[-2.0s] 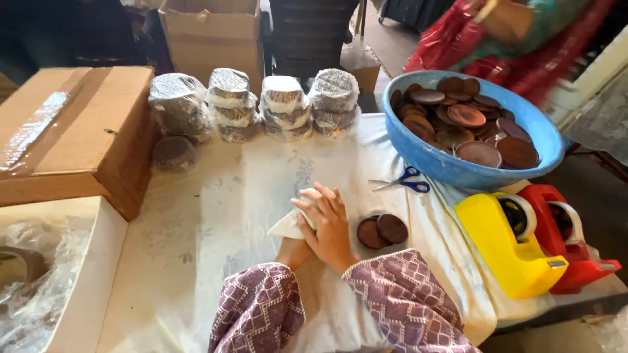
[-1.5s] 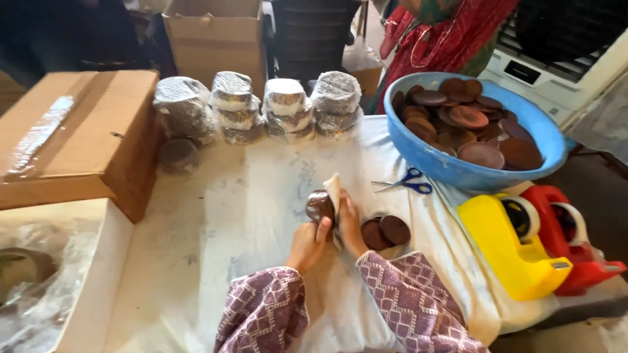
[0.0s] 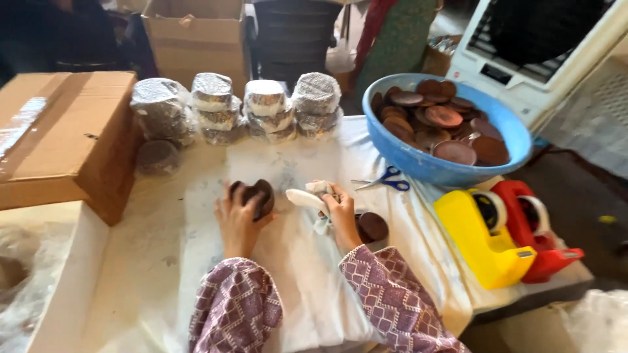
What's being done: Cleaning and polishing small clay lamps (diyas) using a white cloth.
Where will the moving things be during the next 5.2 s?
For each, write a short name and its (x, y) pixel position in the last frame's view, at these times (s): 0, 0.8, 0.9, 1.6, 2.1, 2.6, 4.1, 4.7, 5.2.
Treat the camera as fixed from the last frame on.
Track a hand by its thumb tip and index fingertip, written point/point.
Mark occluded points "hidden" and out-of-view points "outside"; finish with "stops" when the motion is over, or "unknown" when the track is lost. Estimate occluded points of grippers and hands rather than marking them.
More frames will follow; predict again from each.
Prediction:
white cloth: (312, 200) (345, 234) (344, 233) (340, 232) (313, 206) (333, 193) (326, 195) (319, 206) (303, 204)
small round brown dish: (373, 227) hidden hidden hidden hidden (327, 207) (325, 209) (297, 209) (308, 209)
small round brown dish: hidden hidden hidden hidden (290, 223) (315, 228) (297, 263) stops
left hand: (271, 211)/(259, 194) (254, 198)/(255, 186) (257, 198)/(258, 186) (286, 205)/(286, 196) (293, 204)/(300, 197) (317, 215)/(315, 203) (322, 216)/(321, 192) (309, 219)/(306, 201) (286, 206)/(318, 198)
right hand: (323, 195)/(316, 185) (343, 249)/(347, 218) (341, 248)/(345, 217) (345, 253)/(345, 215) (303, 217)/(305, 197) (327, 190)/(324, 175) (338, 189)/(318, 187) (307, 204)/(306, 205) (305, 211)/(307, 178)

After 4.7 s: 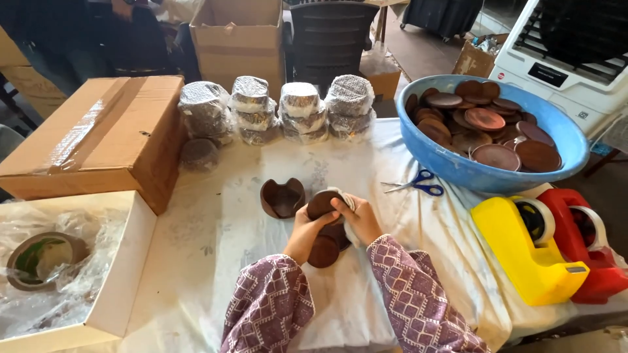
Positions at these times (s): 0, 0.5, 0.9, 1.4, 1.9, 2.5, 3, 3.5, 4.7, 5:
white cloth: (345, 203) (329, 201) (345, 197) (343, 203) (313, 209) (343, 201) (351, 203) (328, 202) (345, 197) (329, 192)
small round brown dish: (323, 205) (334, 206) (343, 207) (324, 204) (332, 207) (341, 210) (333, 205) (322, 211) (329, 203) (332, 205)
left hand: (335, 216)/(332, 198) (312, 203)/(345, 195) (356, 235)/(335, 188) (325, 202)/(300, 178) (299, 196)/(336, 194) (354, 233)/(333, 190) (341, 210)/(319, 178) (317, 198)/(332, 192) (326, 200)/(320, 186) (311, 195)/(340, 193)
right hand: (333, 201)/(332, 202) (330, 207)/(334, 175) (354, 189)/(326, 186) (337, 196)/(330, 191) (313, 218)/(320, 184) (347, 190)/(334, 182) (344, 191)/(335, 189) (330, 207)/(328, 188) (337, 191)/(333, 185) (328, 200)/(330, 175)

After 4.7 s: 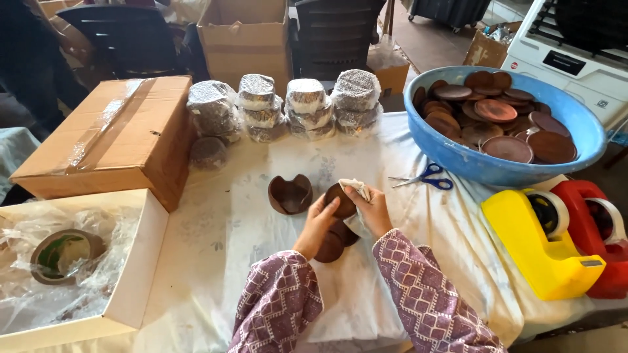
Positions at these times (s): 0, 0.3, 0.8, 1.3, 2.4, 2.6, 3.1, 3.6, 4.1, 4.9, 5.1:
white cloth: (356, 194) (339, 189) (356, 180) (359, 189) (356, 209) (364, 201) (365, 203) (369, 207) (354, 208) (368, 194) (366, 189)
small round brown dish: (339, 201) (343, 202) (350, 205) (358, 202) (350, 197) (350, 202) (338, 197) (291, 199) stops
small round brown dish: (344, 232) (344, 232) (344, 232) (344, 232) (344, 232) (344, 232) (344, 232) (344, 232) (344, 232) (352, 206) (345, 205)
left hand: (336, 198)/(331, 184) (321, 193)/(351, 191) (333, 200)/(352, 189) (371, 228)/(354, 185) (343, 209)/(346, 189) (358, 220)/(355, 194) (352, 214)/(321, 178) (304, 189)/(261, 170) (278, 182)/(260, 174) (333, 201)/(340, 191) (328, 197)/(354, 195)
right hand: (348, 189)/(344, 182) (339, 198)/(341, 172) (358, 183)/(367, 162) (366, 182)/(345, 180) (364, 183)/(346, 186) (358, 188)/(349, 186) (363, 183)/(351, 183) (370, 178)/(360, 180) (345, 223)/(358, 207) (356, 193)/(353, 181) (352, 193)/(368, 178)

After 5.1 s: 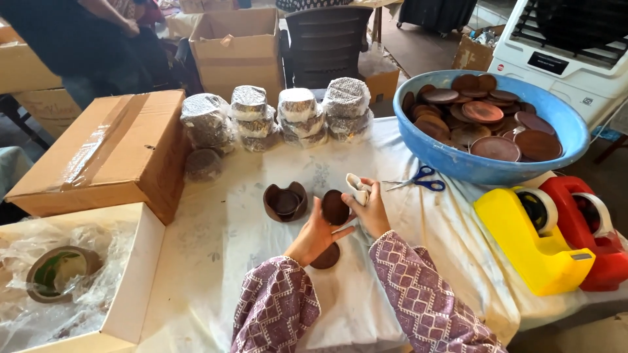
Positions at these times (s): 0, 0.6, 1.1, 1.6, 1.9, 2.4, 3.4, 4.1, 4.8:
white cloth: (357, 191) (304, 195) (330, 179) (344, 193) (343, 193) (355, 186) (345, 194) (350, 191) (354, 194)
small round brown dish: (335, 207) (332, 202) (330, 198) (320, 202) (321, 202) (340, 198) (325, 210) (336, 203) (324, 202)
left hand: (320, 200)/(345, 197) (294, 194)/(319, 184) (335, 210)/(325, 182) (326, 208)/(298, 179) (318, 202)/(322, 192) (349, 226)/(333, 186) (326, 205)/(334, 202) (350, 225)/(330, 190) (323, 205)/(322, 196)
right hand: (344, 196)/(359, 180) (311, 223)/(312, 192) (339, 196)/(330, 188) (336, 198)/(336, 195) (344, 198)/(349, 185) (354, 194)/(338, 188) (338, 200)/(345, 191) (348, 198)/(335, 194) (341, 195)/(345, 191)

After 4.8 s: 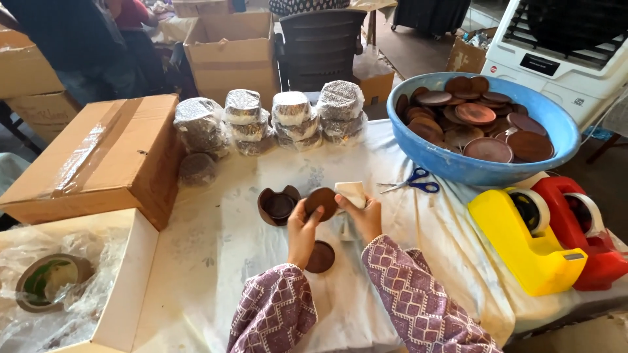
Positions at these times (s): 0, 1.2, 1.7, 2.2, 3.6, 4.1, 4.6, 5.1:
small round brown dish: (321, 204) (314, 211) (320, 208) (327, 205) (332, 198) (320, 203) (326, 208) (314, 206)
left hand: (320, 206)/(319, 197) (311, 207)/(314, 200) (337, 222)/(329, 199) (336, 220)/(319, 189) (323, 209)/(310, 191) (324, 212)/(320, 191) (327, 217)/(312, 186) (320, 210)/(315, 198)
right hand: (339, 196)/(343, 193) (339, 197)/(351, 189) (333, 202)/(333, 182) (335, 202)/(334, 202) (347, 199)/(347, 190) (340, 199)/(340, 198) (337, 201)/(334, 200) (341, 198)/(337, 203)

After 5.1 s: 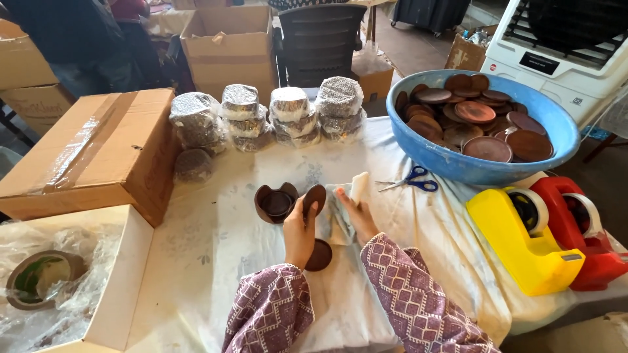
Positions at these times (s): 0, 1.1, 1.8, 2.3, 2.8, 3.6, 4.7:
white cloth: (350, 201) (349, 204) (361, 197) (347, 202) (358, 196) (350, 204) (311, 244)
small round brown dish: (314, 201) (325, 195) (328, 206) (330, 206) (331, 204) (278, 194) (274, 201)
small round brown dish: (317, 255) (317, 255) (317, 255) (317, 255) (317, 255) (317, 255) (303, 262)
left hand: (320, 205)/(315, 193) (321, 207)/(319, 191) (334, 217)/(311, 187) (334, 230)/(334, 199) (341, 221)/(317, 186) (294, 200)/(254, 182) (281, 197)/(271, 187)
right hand: (341, 194)/(337, 199) (350, 187)/(340, 192) (341, 194)/(344, 196) (342, 197)/(339, 198) (346, 194)/(343, 189) (348, 193)/(346, 194) (318, 262)/(312, 230)

